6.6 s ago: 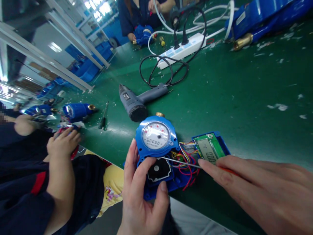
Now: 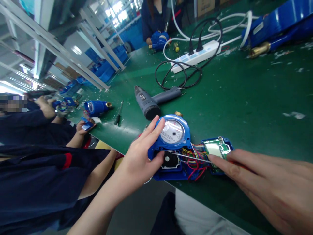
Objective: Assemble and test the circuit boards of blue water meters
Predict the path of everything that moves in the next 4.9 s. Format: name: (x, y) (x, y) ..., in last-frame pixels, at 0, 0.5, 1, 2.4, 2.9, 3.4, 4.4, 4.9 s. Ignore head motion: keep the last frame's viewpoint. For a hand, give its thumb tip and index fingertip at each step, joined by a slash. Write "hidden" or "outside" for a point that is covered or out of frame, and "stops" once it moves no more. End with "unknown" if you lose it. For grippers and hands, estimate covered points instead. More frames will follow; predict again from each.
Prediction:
orange-handled screwdriver: (215, 163) (215, 164) hidden (276, 115) stops
LCD circuit board in blue cover: (218, 153) (218, 153) (218, 153) (218, 153) (218, 153) (218, 153) (225, 152) (235, 141)
left hand: (162, 149)/(165, 120) (162, 158)/(163, 123) (162, 158)/(163, 123) (138, 144)/(138, 142) (135, 144)/(135, 146) (129, 140)/(128, 139) (181, 167)/(185, 166) (177, 175)/(160, 150)
right hand: (251, 187)/(213, 164) (245, 186)/(203, 161) unknown

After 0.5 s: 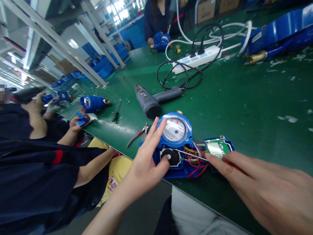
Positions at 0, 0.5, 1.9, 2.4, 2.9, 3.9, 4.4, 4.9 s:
orange-handled screwdriver: (215, 163) hidden (272, 118) stops
blue water meter body: (174, 146) (174, 146) (170, 146) (170, 146) (170, 146) (169, 143) (176, 145) (179, 138)
LCD circuit board in blue cover: (219, 152) (219, 152) (219, 152) (219, 152) (219, 152) (226, 151) (235, 141) (241, 139)
left hand: (163, 155)/(167, 121) (163, 155)/(166, 120) (137, 142)/(137, 140) (134, 142)/(133, 144) (127, 138)/(126, 137) (184, 164)/(188, 163) (179, 172)/(163, 146) (193, 151)/(192, 145)

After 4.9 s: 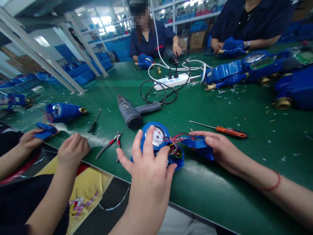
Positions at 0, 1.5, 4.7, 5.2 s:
blue water meter body: (157, 147) (150, 151) (148, 155) (148, 155)
LCD circuit board in blue cover: (201, 145) (191, 158) (181, 149) (181, 149)
left hand: (167, 158)/(166, 152) (158, 161)/(161, 164) outside outside/(34, 147)
right hand: (201, 138)/(189, 135) (197, 166)/(192, 154) (197, 150)/(191, 131) (195, 118)/(194, 117)

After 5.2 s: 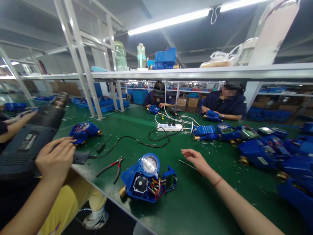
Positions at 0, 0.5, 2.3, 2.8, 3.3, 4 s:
blue water meter body: (143, 178) (143, 178) (143, 178) (143, 178) (143, 178) (144, 171)
left hand: (62, 146)/(81, 148) (65, 147)/(74, 154) (134, 231)/(138, 209) unknown
right hand: (182, 156)/(182, 156) (211, 164)/(211, 165) unknown

